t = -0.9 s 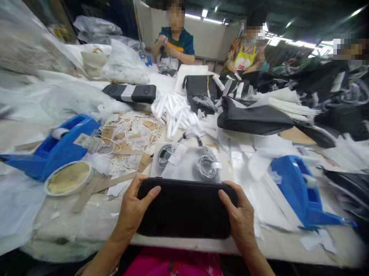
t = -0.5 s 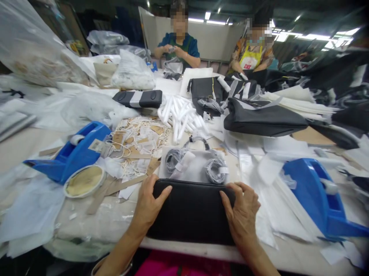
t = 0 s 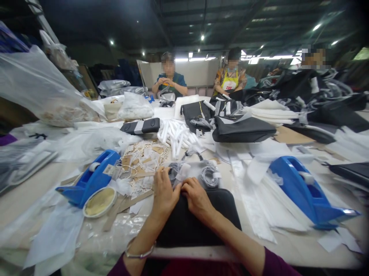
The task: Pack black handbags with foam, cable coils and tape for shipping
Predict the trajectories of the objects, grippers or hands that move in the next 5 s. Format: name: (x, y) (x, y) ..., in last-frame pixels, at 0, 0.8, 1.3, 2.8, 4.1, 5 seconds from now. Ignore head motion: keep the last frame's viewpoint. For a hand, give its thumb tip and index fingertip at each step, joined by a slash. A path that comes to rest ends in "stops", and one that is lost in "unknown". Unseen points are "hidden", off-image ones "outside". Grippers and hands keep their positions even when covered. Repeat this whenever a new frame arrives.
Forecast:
coiled gray cable in plastic wrap: (175, 173) (181, 172) (178, 175) (185, 167) (184, 172) (185, 172)
left hand: (176, 184)/(170, 171) (183, 174)/(178, 166) (176, 168)/(174, 164) (191, 162)/(195, 163) (190, 161)/(193, 162) (194, 163)/(195, 165)
right hand: (185, 193)/(180, 194) (182, 194)/(183, 169) (178, 194)/(183, 168) unknown

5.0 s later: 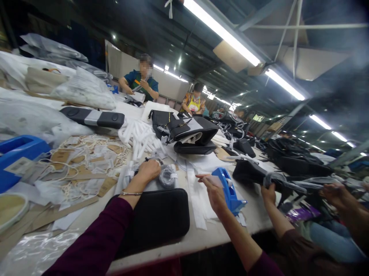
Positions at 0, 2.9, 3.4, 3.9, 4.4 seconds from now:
black handbag with white foam sheet: (155, 215) (158, 204) (152, 213) stops
long translucent white wrapping strip: hidden (152, 157) (140, 151) (151, 149) (152, 153)
left hand: (157, 167)/(157, 170) (148, 157)/(147, 158) (141, 151)/(139, 150) (150, 149)/(151, 149) (143, 153)/(147, 149)

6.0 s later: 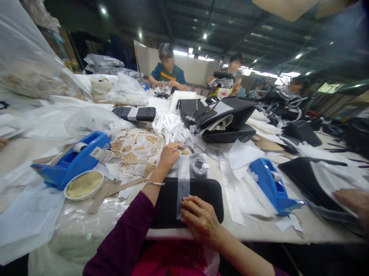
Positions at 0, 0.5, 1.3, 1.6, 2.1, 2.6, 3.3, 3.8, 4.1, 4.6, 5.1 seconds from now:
long translucent white wrapping strip: (184, 182) (186, 192) (187, 203) (185, 205) (183, 199) (183, 201) (185, 202) (187, 199) (188, 196) (185, 198) (184, 200)
left hand: (176, 153)/(185, 151) (181, 200)/(190, 193) (184, 212)/(191, 197) (184, 212)/(192, 196) (182, 210)/(190, 198) (175, 206)/(182, 189) (181, 209)/(189, 196) unknown
right hand: (185, 217)/(180, 215) (217, 224)/(207, 218) outside/(193, 275) outside (183, 230)/(174, 234) (183, 183)/(182, 186) (188, 174)/(185, 175) (335, 188)/(327, 187) (237, 184)/(232, 178) (185, 183)/(182, 177) (185, 184)/(185, 183)

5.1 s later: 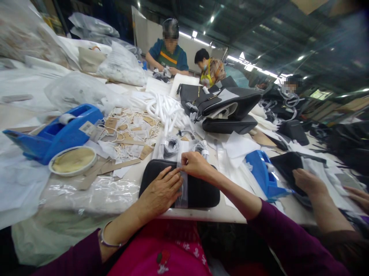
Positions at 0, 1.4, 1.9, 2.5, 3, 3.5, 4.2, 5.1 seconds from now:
long translucent white wrapping strip: (182, 182) hidden hidden (182, 176) (182, 183) (182, 185) (182, 179) (181, 173)
right hand: (183, 167)/(183, 167) (291, 177)/(289, 179) unknown

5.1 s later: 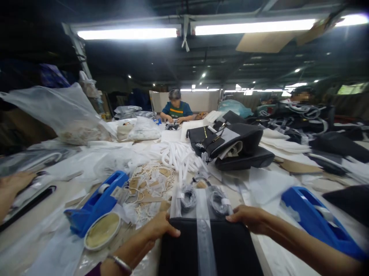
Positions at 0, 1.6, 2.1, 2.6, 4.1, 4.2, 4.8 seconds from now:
black handbag with white foam sheet: (205, 238) (148, 149) stops
black handbag with white-wrapped handles: (234, 141) (223, 141) (227, 138) (230, 131) (210, 265) (210, 250) (205, 245)
long translucent white wrapping strip: (204, 234) (148, 149) stops
right hand: (227, 221)/(228, 220) (225, 151)/(213, 145) (221, 143)/(216, 143) (220, 129)/(218, 130) (229, 223)/(236, 229) (229, 217)/(235, 221) (256, 228)/(242, 219)

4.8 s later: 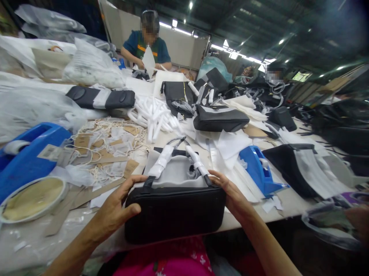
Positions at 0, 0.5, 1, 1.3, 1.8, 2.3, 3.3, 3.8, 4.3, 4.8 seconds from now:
black handbag with white-wrapped handles: (176, 199) (181, 198) (177, 197) (173, 198) (180, 201) (169, 200) (170, 198) (176, 197) (179, 192) (181, 197)
left hand: (143, 203)/(147, 180) (150, 205)/(135, 188) (152, 202)/(140, 194) (151, 198)/(138, 197) (152, 203)/(138, 195) (121, 201)/(128, 200) (145, 195)/(146, 180) (146, 196)/(142, 196) unknown
right hand: (224, 179)/(211, 173) (212, 185)/(208, 187) (207, 183)/(209, 184) (209, 184)/(211, 185) (219, 184)/(213, 185) (162, 212)/(161, 193) (158, 212)/(158, 200) (170, 204)/(170, 188) (226, 194)/(217, 186) (216, 194)/(212, 176)

